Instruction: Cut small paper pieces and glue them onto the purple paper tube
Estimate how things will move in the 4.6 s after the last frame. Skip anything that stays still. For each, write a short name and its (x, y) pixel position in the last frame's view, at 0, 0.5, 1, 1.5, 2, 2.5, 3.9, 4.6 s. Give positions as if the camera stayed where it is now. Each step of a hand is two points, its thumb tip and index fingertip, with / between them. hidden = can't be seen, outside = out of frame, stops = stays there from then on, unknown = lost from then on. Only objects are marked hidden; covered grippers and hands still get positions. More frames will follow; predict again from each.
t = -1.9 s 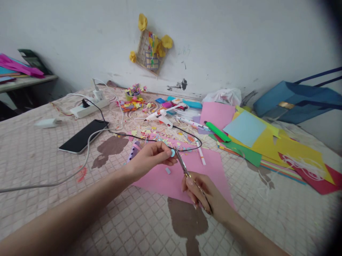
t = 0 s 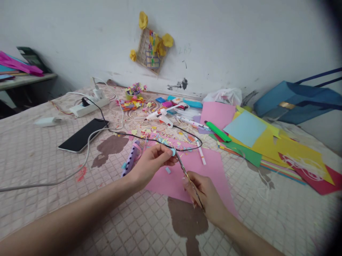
gold-handled scissors: (188, 176) (192, 167) (188, 170) (201, 163) (209, 159) (211, 158) (198, 167) (194, 173)
small light blue paper piece: (173, 151) (181, 177) (179, 184) (187, 176) (195, 167) (196, 163) (184, 174) (177, 159)
left hand: (174, 152)/(170, 156) (185, 176)/(179, 179) (179, 181)/(179, 184) (176, 171)/(176, 175) unknown
right hand: (180, 180)/(189, 191) (182, 175)/(185, 179) (180, 180)/(185, 185) (189, 172)/(192, 180) (195, 164)/(199, 172) (201, 162)/(202, 167) (188, 174)/(190, 180) (190, 175)/(191, 188)

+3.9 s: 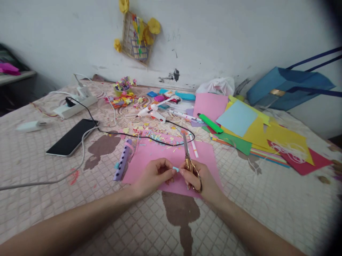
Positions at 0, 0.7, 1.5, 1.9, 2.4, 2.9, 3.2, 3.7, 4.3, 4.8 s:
gold-handled scissors: (189, 161) (184, 168) (181, 174) stops
small light blue paper piece: (176, 169) (168, 156) (165, 152) stops
left hand: (179, 171)/(173, 174) (167, 156)/(166, 159) (164, 153)/(164, 157) stops
right hand: (180, 169)/(181, 174) (180, 170)/(183, 182) (175, 178)/(184, 188) (175, 177)/(185, 187) (175, 178)/(184, 187) (177, 176)/(186, 187) (177, 177)/(186, 187) stops

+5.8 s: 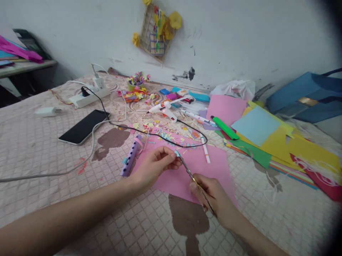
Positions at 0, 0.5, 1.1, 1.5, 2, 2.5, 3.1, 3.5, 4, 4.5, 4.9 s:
gold-handled scissors: (193, 179) (194, 179) (194, 179) (194, 180) (195, 183) (197, 184) (197, 185) (197, 185) (197, 183) (201, 187) (202, 188)
small light blue paper piece: (177, 154) (177, 153) (177, 154) (176, 155) (174, 159) (173, 163) (172, 164) (172, 164) (175, 162) (174, 168) (174, 170)
left hand: (177, 155)/(175, 159) (177, 155)/(174, 157) (178, 154)/(174, 156) (176, 156)/(171, 156) (175, 159)/(171, 158) (174, 164)/(171, 162) (174, 165)/(171, 164) (173, 165)/(171, 163) (177, 162)/(173, 162) (175, 169)/(172, 167) (176, 171)/(172, 170)
right hand: (186, 183)/(196, 195) (186, 183)/(197, 195) (187, 185)/(199, 195) (186, 187)/(199, 197) (192, 187)/(203, 201) (197, 188)/(204, 204) (195, 191)/(205, 205) (196, 190)/(204, 205) (200, 188)/(199, 202) (204, 193)/(207, 205) (203, 195)/(211, 204)

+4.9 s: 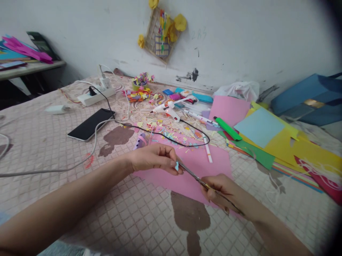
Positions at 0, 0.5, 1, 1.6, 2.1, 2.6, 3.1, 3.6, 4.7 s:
gold-handled scissors: (204, 185) (205, 185) (204, 184) (202, 170) (203, 163) (201, 163) (193, 175) (192, 176) (196, 176)
small light blue paper piece: (177, 166) (176, 167) (177, 165) (183, 161) (189, 168) (189, 172) (183, 154) (181, 151) (181, 150)
left hand: (179, 167)/(175, 166) (178, 169)/(174, 167) (178, 167)/(174, 165) (184, 161)/(180, 163) (190, 169)/(187, 170) (192, 172)/(187, 174) (182, 154)/(180, 157) (180, 151)/(178, 155) (180, 150)/(177, 154)
right hand: (205, 191)/(213, 201) (204, 192)/(215, 200) (202, 191)/(214, 199) (199, 178)/(193, 184) (191, 173)/(192, 178) (191, 173)/(192, 178) (187, 179)/(193, 192) (184, 182)/(192, 192) (192, 180)/(194, 193)

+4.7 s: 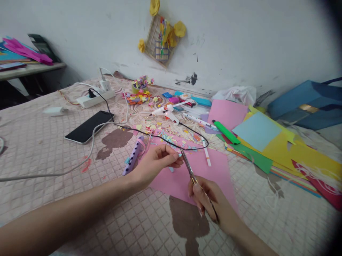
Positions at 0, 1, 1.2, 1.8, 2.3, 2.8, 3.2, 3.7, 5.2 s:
gold-handled scissors: (194, 181) (197, 182) (197, 183) (194, 182) (191, 180) (190, 180) (190, 180) (200, 173) (193, 182)
right hand: (191, 185)/(193, 199) (192, 186)/(201, 201) (191, 187)/(202, 200) (191, 186)/(195, 200) (186, 183)/(194, 199) (185, 185)/(191, 199) (184, 184)/(191, 197) (198, 176)/(197, 191) (188, 185)/(198, 200)

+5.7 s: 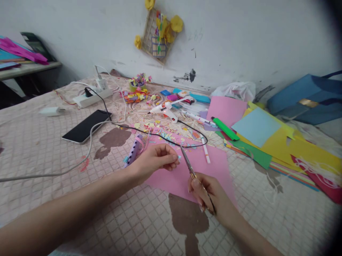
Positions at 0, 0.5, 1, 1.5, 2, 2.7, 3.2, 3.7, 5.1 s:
gold-handled scissors: (193, 176) (190, 179) (189, 178) (190, 178) (189, 178) (189, 177) (188, 177) (188, 178) (199, 170)
left hand: (180, 156)/(176, 159) (177, 152)/(173, 155) (178, 155)/(175, 159) (177, 155)/(174, 159) (177, 155)/(174, 159) (177, 154)/(174, 158) (177, 154)/(175, 158) (177, 154)/(175, 158) (169, 165)/(171, 169)
right hand: (191, 177)/(191, 192) (185, 182)/(190, 196) (185, 181)/(187, 194) (186, 182)/(190, 196) (184, 181)/(190, 195) (183, 181)/(189, 195) (182, 181)/(188, 195) (182, 181)/(187, 195) (195, 173)/(195, 185)

